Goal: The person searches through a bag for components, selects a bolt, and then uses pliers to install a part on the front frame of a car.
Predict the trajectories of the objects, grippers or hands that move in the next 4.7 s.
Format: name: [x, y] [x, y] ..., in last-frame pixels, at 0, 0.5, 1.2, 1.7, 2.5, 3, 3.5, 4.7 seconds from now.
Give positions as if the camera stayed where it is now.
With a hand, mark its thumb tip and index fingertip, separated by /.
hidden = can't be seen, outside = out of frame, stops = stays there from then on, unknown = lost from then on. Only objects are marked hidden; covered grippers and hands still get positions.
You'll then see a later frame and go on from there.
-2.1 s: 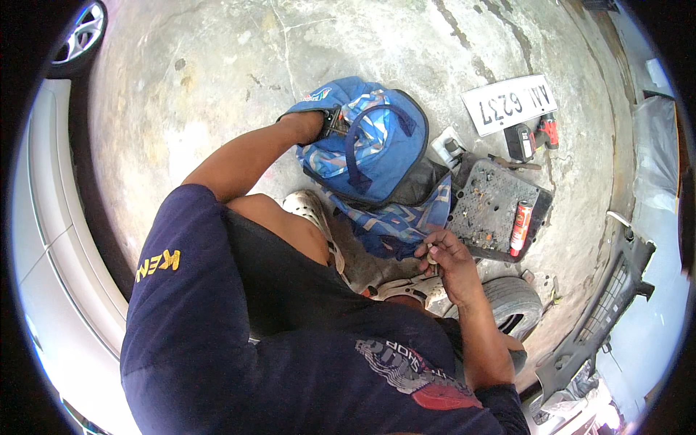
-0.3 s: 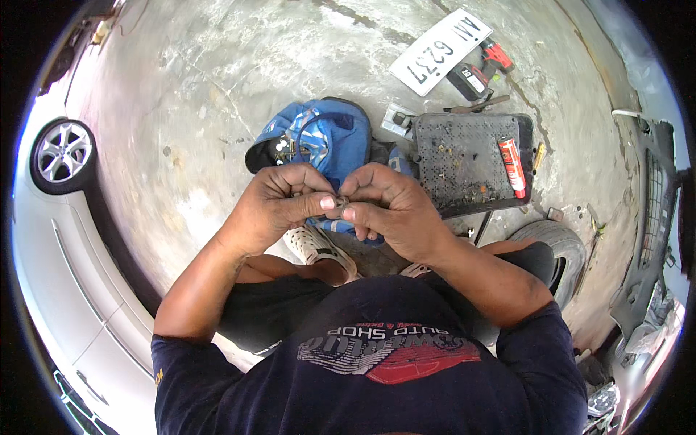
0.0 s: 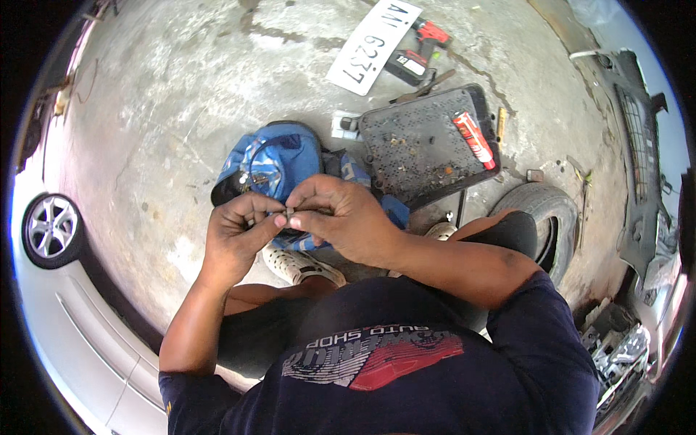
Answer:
silver bolt: hidden hidden hidden hidden hidden hidden [375, 152] [313, 186]
brass-colored flange nut: [289, 212] hidden hidden hidden [278, 197] [261, 205] hidden hidden
left hand: [283, 217]/[282, 217] [259, 207]/[258, 208] [225, 203]/[223, 197] [254, 210]/[262, 212] [281, 207]/[275, 205] [263, 214]/[258, 214] [274, 202]/[288, 198] [291, 201]/[307, 195]
right hand: [293, 219]/[292, 209] [306, 233]/[303, 221] [306, 267]/[306, 261] [301, 248]/[303, 239] [472, 173]/[478, 170] [466, 171]/[473, 167] [381, 152]/[381, 146] [323, 195]/[320, 178]

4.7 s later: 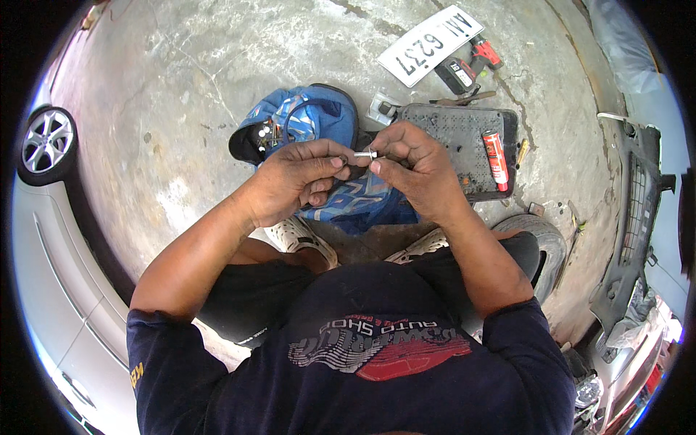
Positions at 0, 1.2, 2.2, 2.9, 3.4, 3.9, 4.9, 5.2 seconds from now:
silver bolt: [365, 154] [375, 157] [381, 175] [374, 167] [377, 170] [377, 168] [377, 163] [369, 159]
brass-colored flange nut: hidden [340, 152] [323, 151] [318, 148] hidden hidden [328, 144] [321, 145]
left hand: [340, 162]/[354, 161] [342, 164]/[349, 153] [311, 150]/[335, 142] [311, 152]/[332, 140] [328, 146]/[332, 147] [316, 165]/[330, 157] [319, 156]/[338, 133] [316, 154]/[330, 134]
right hand: [373, 166]/[376, 149] [375, 154]/[370, 148] [371, 158]/[359, 152] [387, 151]/[361, 140] [375, 154]/[360, 146] [364, 170]/[357, 164] [392, 159]/[363, 141] [376, 156]/[357, 143]

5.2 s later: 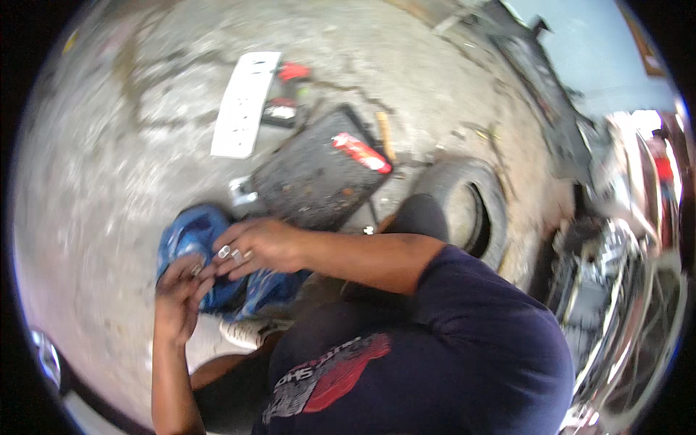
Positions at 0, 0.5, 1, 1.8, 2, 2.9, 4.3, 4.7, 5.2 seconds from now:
long chrome socket extension: hidden hidden hidden hidden hidden [172, 271] [201, 243] [163, 266] hidden
long brass-colored bolt: [248, 256] hidden hidden [267, 263] [266, 269] hidden hidden hidden [274, 269]
left hand: [197, 279]/[199, 256] [189, 273]/[189, 261] [158, 272]/[160, 261] [183, 260]/[184, 262] [188, 251]/[186, 246] [176, 277]/[177, 276] [208, 248]/[211, 251] [167, 273]/[166, 277] [178, 271]/[182, 270]
right hand: [234, 251]/[221, 247] [230, 258]/[216, 254] [247, 237]/[240, 234] [246, 248]/[244, 248] [246, 253]/[245, 253] [242, 260]/[237, 257] [230, 255]/[227, 261] [245, 267]/[244, 264] [250, 262]/[246, 262]

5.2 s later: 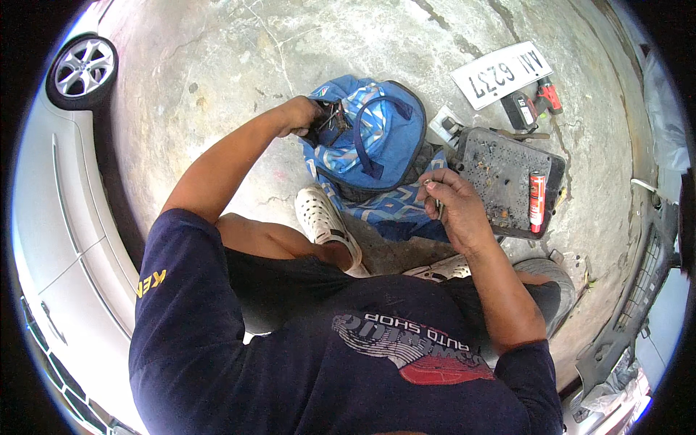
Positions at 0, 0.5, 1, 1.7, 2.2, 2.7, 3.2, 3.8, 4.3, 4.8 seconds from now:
silver bolt: hidden [425, 195] [425, 191] [429, 200] [425, 201] hidden hidden hidden hidden [492, 178]
long brass-colored bolt: [442, 213] [432, 210] [436, 208] [439, 213] [435, 213] hidden hidden hidden hidden [492, 187]
silver flange nut: hidden [418, 180] [418, 177] [423, 187] [419, 185] [396, 203] [397, 202] [398, 200] [390, 208] [492, 165]
brass-colored flange nut: hidden [313, 122] hidden hidden hidden hidden hidden hidden hidden [474, 145]
short metal bolt: hidden [304, 122] [312, 128] hidden hidden hidden hidden hidden hidden [468, 158]
left hand: [320, 118]/[322, 121] [306, 114]/[328, 115] [317, 121]/[326, 125] [317, 121]/[314, 119] [311, 112]/[308, 116] [315, 112]/[309, 115] [315, 114]/[309, 115] [317, 113]/[310, 115] [319, 131]/[320, 124] [475, 137]/[480, 150]
right hand: [430, 187]/[422, 182] [429, 188]/[413, 174] [437, 189]/[413, 169] [431, 191]/[415, 178] [429, 192]/[413, 178] [400, 210]/[387, 197] [402, 207]/[388, 197] [404, 205]/[391, 196] [390, 212]/[376, 205] [493, 165]/[486, 159]

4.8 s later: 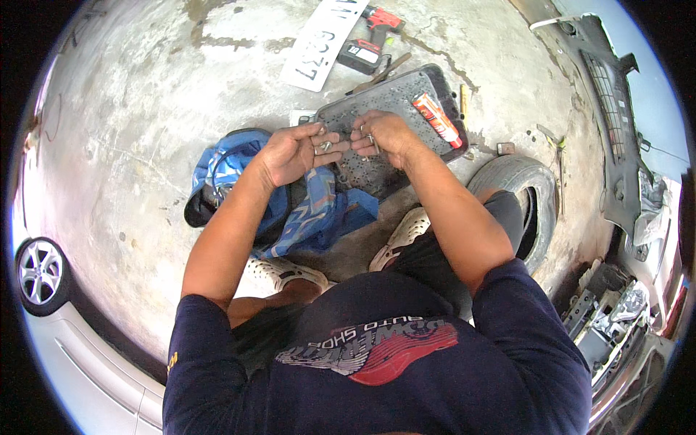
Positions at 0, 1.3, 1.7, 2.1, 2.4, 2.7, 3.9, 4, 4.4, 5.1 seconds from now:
left hand: [317, 124]/[330, 130] [345, 121]/[345, 123] [340, 128]/[338, 129] [320, 236]/[316, 235] [352, 325]/[348, 324] [346, 331]/[343, 331] [313, 410]/[310, 402] [309, 432]/[306, 424] outside unknown
right hand: [362, 128]/[353, 127] [388, 118]/[381, 115] [363, 175]/[361, 171] [335, 257]/[333, 253] [414, 193]/[410, 192] [412, 168]/[414, 165] [430, 319]/[417, 303] [476, 410]/[457, 401] outside outside

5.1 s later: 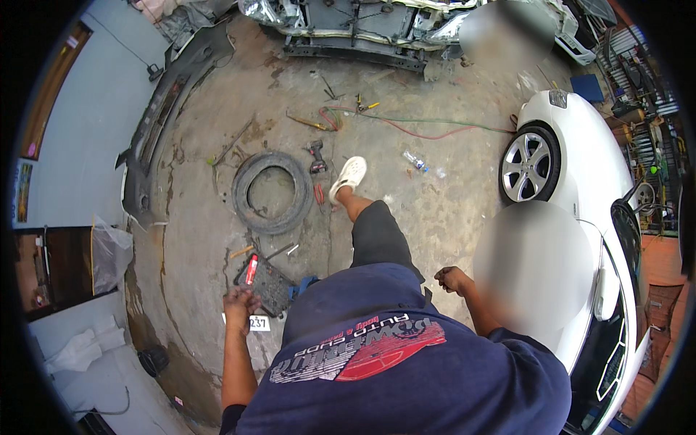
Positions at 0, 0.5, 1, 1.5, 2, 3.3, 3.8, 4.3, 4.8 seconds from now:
left hand: [249, 293]/[248, 289] [341, 115]/[345, 115] [416, 36]/[422, 43] [413, 29]/[415, 32] [416, 43]/[416, 45] [415, 40]/[416, 43] [418, 37]/[417, 38] [419, 35]/[417, 35] unknown
right hand: [438, 278]/[436, 279] [423, 114]/[424, 116] [420, 42]/[422, 41] [444, 36]/[441, 35] [429, 39]/[429, 38] [422, 36]/[421, 35] [422, 39]/[421, 38] stops

